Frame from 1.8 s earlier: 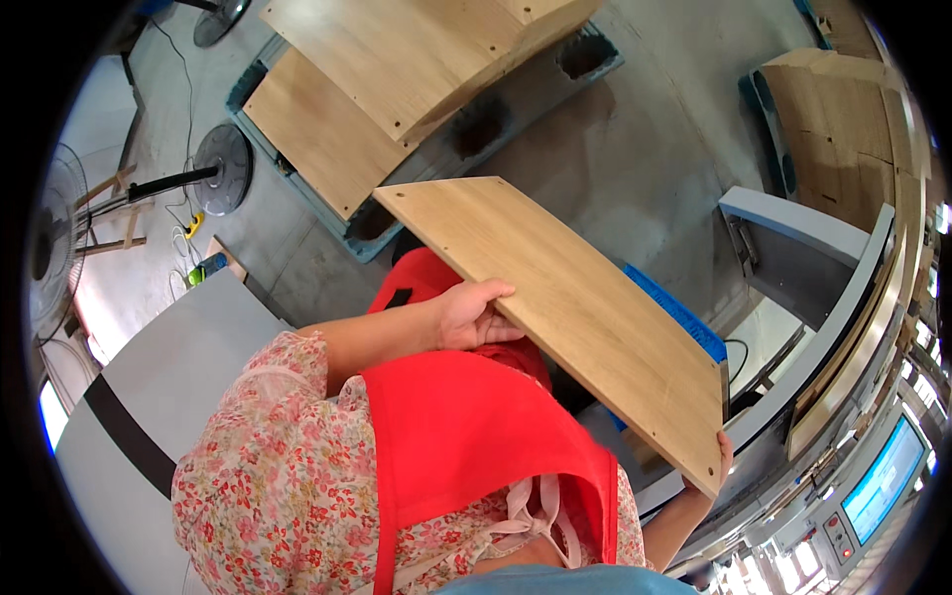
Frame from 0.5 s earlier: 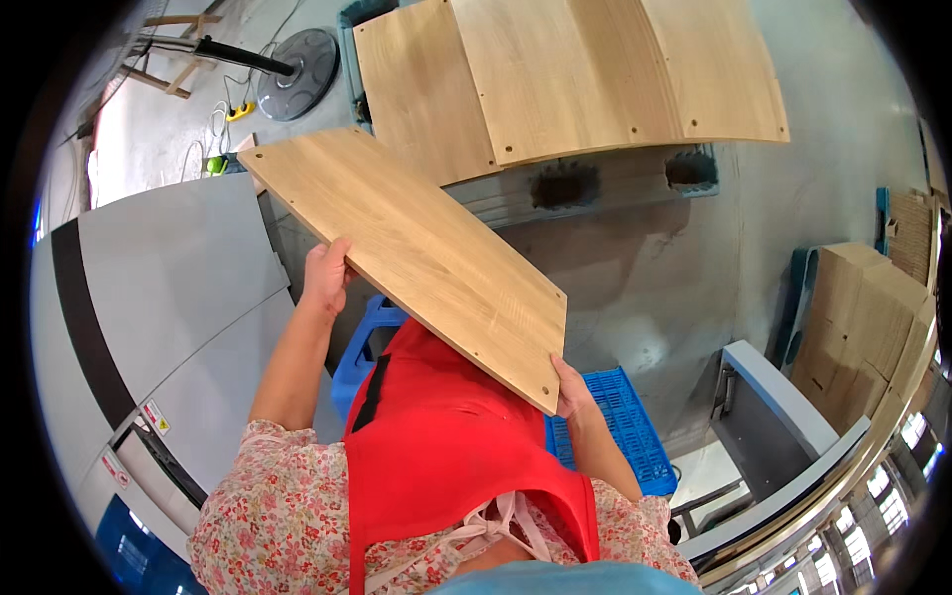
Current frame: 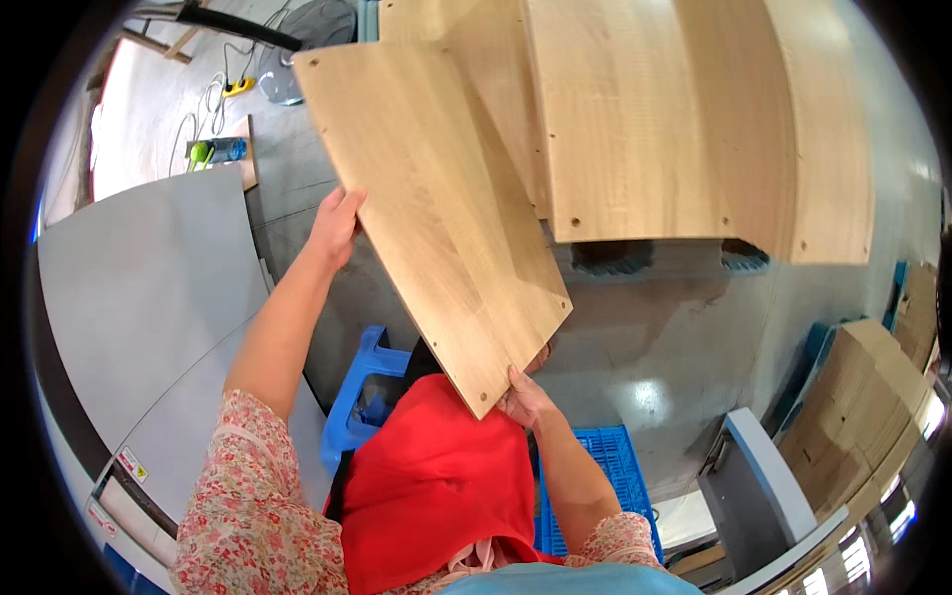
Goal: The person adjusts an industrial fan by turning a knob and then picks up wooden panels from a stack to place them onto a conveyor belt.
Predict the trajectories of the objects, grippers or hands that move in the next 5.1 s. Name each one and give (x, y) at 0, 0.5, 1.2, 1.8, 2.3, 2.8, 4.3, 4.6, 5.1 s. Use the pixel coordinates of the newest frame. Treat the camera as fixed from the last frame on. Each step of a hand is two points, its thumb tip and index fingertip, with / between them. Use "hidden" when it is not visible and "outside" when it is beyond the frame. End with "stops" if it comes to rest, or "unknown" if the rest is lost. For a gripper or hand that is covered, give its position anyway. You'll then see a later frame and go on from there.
wooden panel with drilled holes: (439, 216) (454, 137) (462, 153) (467, 142) (470, 169) (469, 177) hidden hidden hidden
left hand: (360, 188)/(366, 185) (387, 121)/(372, 116) (423, 264)/(400, 209) (410, 245)/(406, 209) (410, 233)/(407, 192) (407, 233)/(404, 197) (640, 466)/(656, 451) (698, 532)/(722, 529) outside
right hand: (508, 363)/(492, 363) (447, 294)/(446, 293) (516, 250)/(521, 250) (528, 236)/(524, 236) (525, 221)/(545, 230) (542, 291)/(559, 299) outside outside outside

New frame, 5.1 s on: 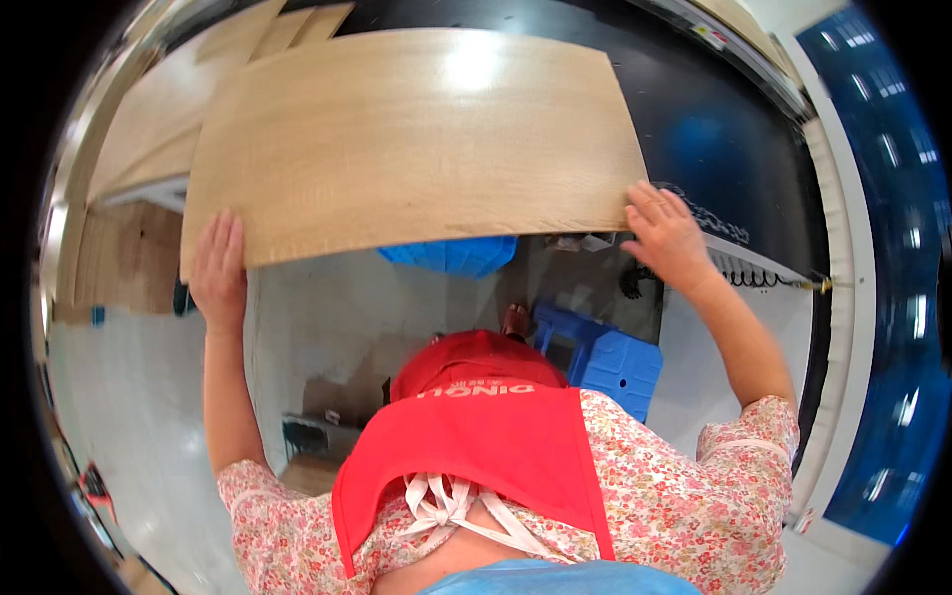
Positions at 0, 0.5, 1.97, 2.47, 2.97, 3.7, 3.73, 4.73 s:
light oak wooden panel: (416, 141) (656, 125) (737, 114) (711, 88) (742, 112) (762, 122) (763, 120) (757, 114)
left hand: (235, 247)/(235, 216) (474, 195)/(482, 150) (698, 113)/(688, 87) (709, 113)/(692, 69) (710, 115)/(698, 82) (716, 122)/(703, 84) (716, 120)/(703, 83) (409, 355)/(393, 350)
right hand: (628, 235)/(628, 209) (660, 190)/(666, 170) (777, 170)/(782, 175) unknown

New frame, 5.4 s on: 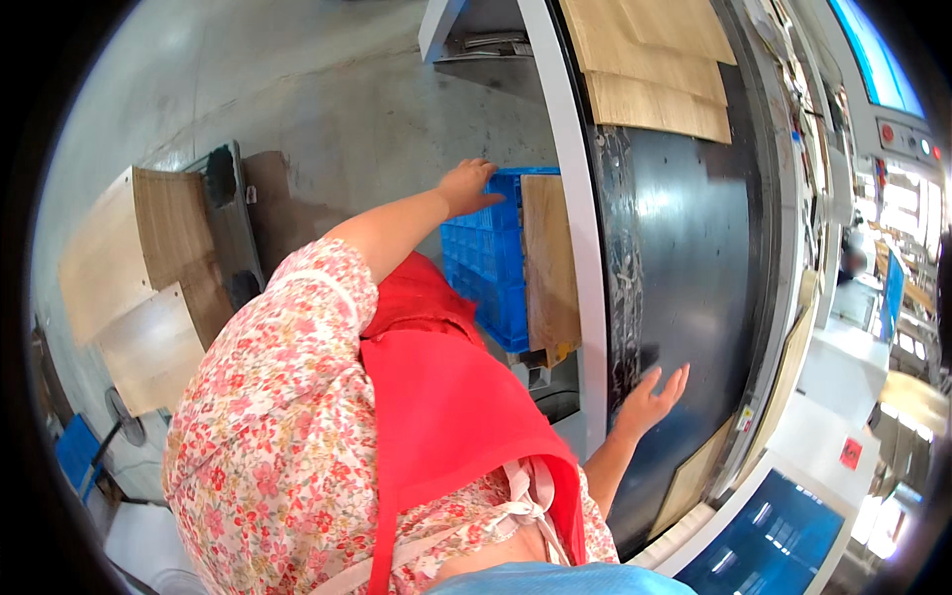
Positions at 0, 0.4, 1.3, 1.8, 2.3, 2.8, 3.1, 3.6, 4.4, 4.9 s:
blue plastic crate: (498, 260) (501, 263) (506, 182) (491, 170) (484, 122) (487, 93) stops
left hand: (497, 197)/(493, 168) (527, 204)/(516, 184) (524, 94)/(534, 84) (517, 79)/(530, 72) (509, 40)/(520, 33) (337, 167)/(334, 164) (312, 199)/(308, 200) (368, 198)/(363, 198) (281, 200)/(277, 202) (231, 111)/(230, 117)
right hand: (658, 370)/(678, 365) (659, 283)/(680, 270) (669, 302)/(679, 291) (665, 307)/(676, 293) (664, 305)/(675, 292) (663, 302)/(674, 290) (662, 300)/(674, 291) (659, 306)/(673, 299) (422, 305)/(429, 303) (326, 46)/(339, 34)

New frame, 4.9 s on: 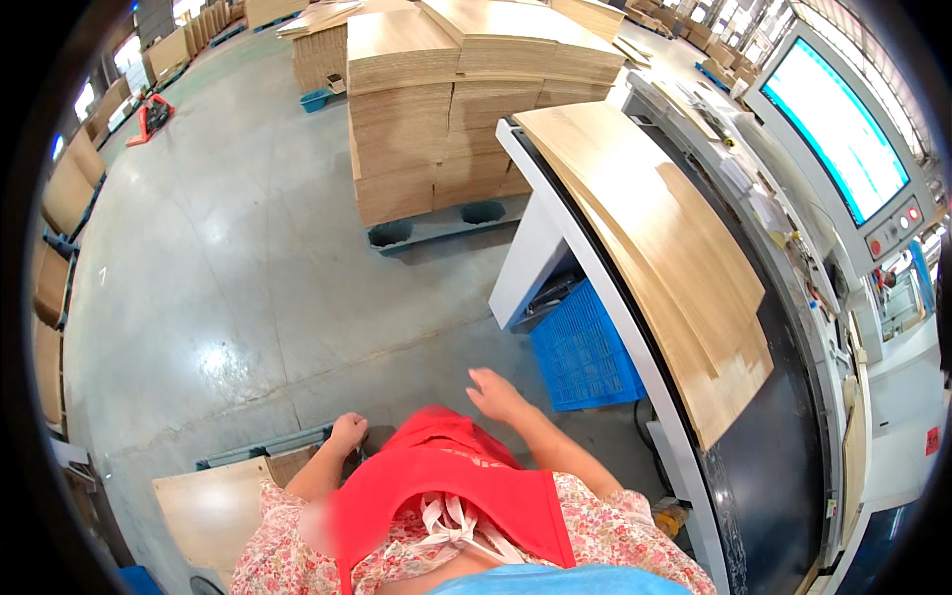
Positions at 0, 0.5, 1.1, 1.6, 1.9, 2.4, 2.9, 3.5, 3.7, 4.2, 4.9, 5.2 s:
light oak wooden panel: (498, 18) (498, 18) (498, 18) (476, 14) (471, 18) (460, 45) (469, 60) stops
left hand: (365, 422)/(361, 424) (398, 322)/(396, 324) (397, 240)/(395, 245) (351, 213)/(350, 218) (373, 186)/(372, 192) (406, 47)/(424, 51) (414, 71)/(425, 71) (412, 79)/(425, 79) (411, 79)/(425, 80) (409, 76)/(422, 77) (429, 78)/(440, 80) (433, 80)/(444, 81)
right hand: (467, 392)/(469, 372) (446, 129)/(448, 116) (478, 60)/(489, 56) (460, 41)/(477, 34) (461, 51)/(467, 45) (461, 93)/(468, 88) (469, 117)/(474, 113) (465, 133)/(469, 129) (462, 131)/(467, 129) (457, 122)/(461, 121) (485, 142)/(486, 137) (492, 148)/(493, 145)

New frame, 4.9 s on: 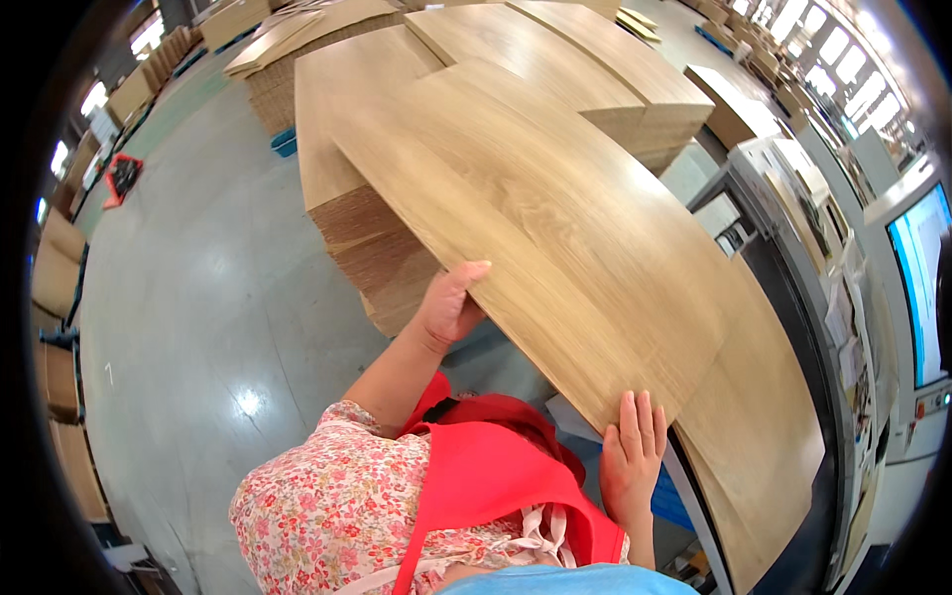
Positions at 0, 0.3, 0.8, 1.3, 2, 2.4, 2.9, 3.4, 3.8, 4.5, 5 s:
light oak wooden panel: (550, 231) (553, 235) (604, 219) (858, 398) (764, 491) (765, 481) (713, 436) (723, 454) (755, 480) (747, 425) (766, 422)
light oak wooden panel: (521, 45) (521, 45) (521, 45) (521, 45) (521, 45) (521, 45) (521, 45) (521, 45) (521, 45) (521, 45) (505, 64)
small pile of wooden panels: (759, 431) (759, 431) (759, 431) (759, 431) (759, 431) (759, 431) (759, 431) (772, 556) (733, 515) (706, 466) (701, 416)
left hand: (481, 263)/(497, 251) (491, 270)/(507, 259) (546, 266)/(551, 228) (809, 444)/(868, 374) (705, 509)/(737, 503) (751, 449)/(758, 431) (784, 337)/(774, 321) (803, 372)/(787, 355) (802, 411)/(806, 386) (662, 411)/(703, 380) (528, 130)/(519, 96)
right hand: (608, 434)/(612, 431) (616, 435)/(619, 434) (629, 434)/(637, 427) (743, 524)/(821, 542) (720, 540)/(732, 553) (743, 536)/(752, 542) (740, 533)/(747, 528) (745, 534)/(748, 527) (754, 522)/(759, 520) (757, 530)/(759, 524) (740, 439)/(757, 434)

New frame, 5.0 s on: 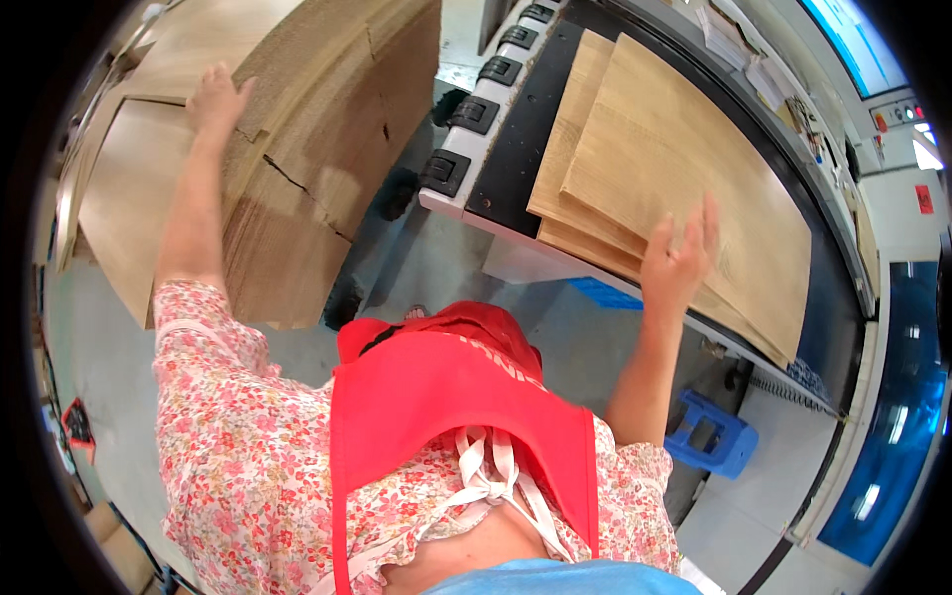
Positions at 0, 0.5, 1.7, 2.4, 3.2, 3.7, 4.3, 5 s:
light oak wooden panel: (208, 45) (219, 39) (266, 113) (244, 114) (278, 137) (277, 130) (283, 88) (752, 129)
left hand: (248, 81)/(222, 63) (230, 102)/(220, 81) (173, 205)/(204, 186) (217, 171)/(231, 152) (247, 212)/(251, 187) (249, 207)/(250, 181) (237, 161)/(220, 126) (775, 228)/(828, 209)
right hand: (668, 219)/(688, 203) (661, 214)/(672, 200) (315, 192)/(285, 223) (352, 196)/(336, 205) (467, 249)/(443, 260) (474, 247)/(448, 258) (474, 259)/(457, 269) (467, 313)/(455, 337)

